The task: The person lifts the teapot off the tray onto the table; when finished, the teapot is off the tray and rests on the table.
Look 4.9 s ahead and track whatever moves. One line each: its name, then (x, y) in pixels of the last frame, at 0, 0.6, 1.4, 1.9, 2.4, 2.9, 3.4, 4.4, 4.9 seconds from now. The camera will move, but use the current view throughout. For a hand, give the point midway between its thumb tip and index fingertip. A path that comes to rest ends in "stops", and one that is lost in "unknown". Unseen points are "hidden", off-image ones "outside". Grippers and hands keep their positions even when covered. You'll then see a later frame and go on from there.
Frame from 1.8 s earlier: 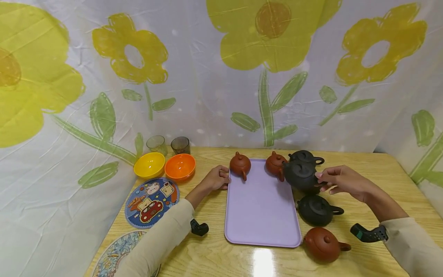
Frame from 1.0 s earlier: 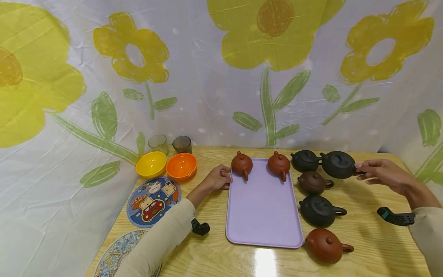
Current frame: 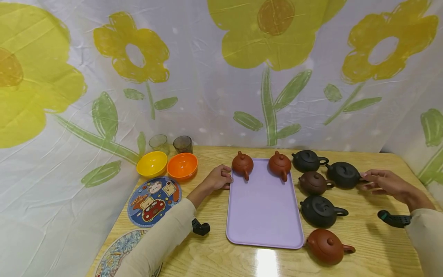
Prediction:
red clay teapot: (242, 164) (242, 164) (242, 164) (242, 164) (242, 164) (242, 164) (242, 164) (244, 161) (257, 160)
right hand: (352, 179) (351, 177) (336, 162) (283, 162) (251, 169) (241, 172) (237, 173) (245, 167) (261, 167)

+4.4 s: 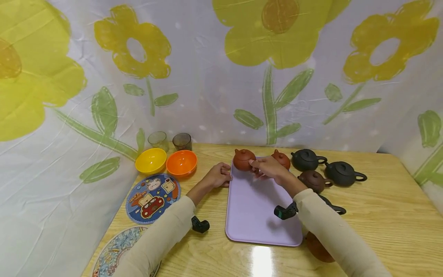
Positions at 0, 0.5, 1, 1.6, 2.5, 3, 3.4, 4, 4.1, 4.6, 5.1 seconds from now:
red clay teapot: (244, 159) (257, 158) (281, 164) (311, 172) (346, 189) (347, 197) stops
right hand: (245, 166) (261, 166) (288, 173) (320, 181) (353, 197) (354, 203) (354, 205) (353, 206) (353, 206) (361, 193) (332, 176)

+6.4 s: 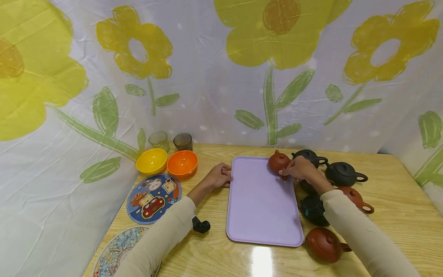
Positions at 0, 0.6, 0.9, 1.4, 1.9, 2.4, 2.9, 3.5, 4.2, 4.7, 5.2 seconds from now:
red clay teapot: (279, 163) (273, 164) (273, 164) (271, 163) (267, 165) (270, 170) (279, 177) (302, 189) (333, 209) (361, 226) hidden
right hand: (277, 174) (276, 172) (275, 172) (272, 168) (272, 168) (277, 173) (287, 180) (313, 191) (346, 210) (372, 229) unknown

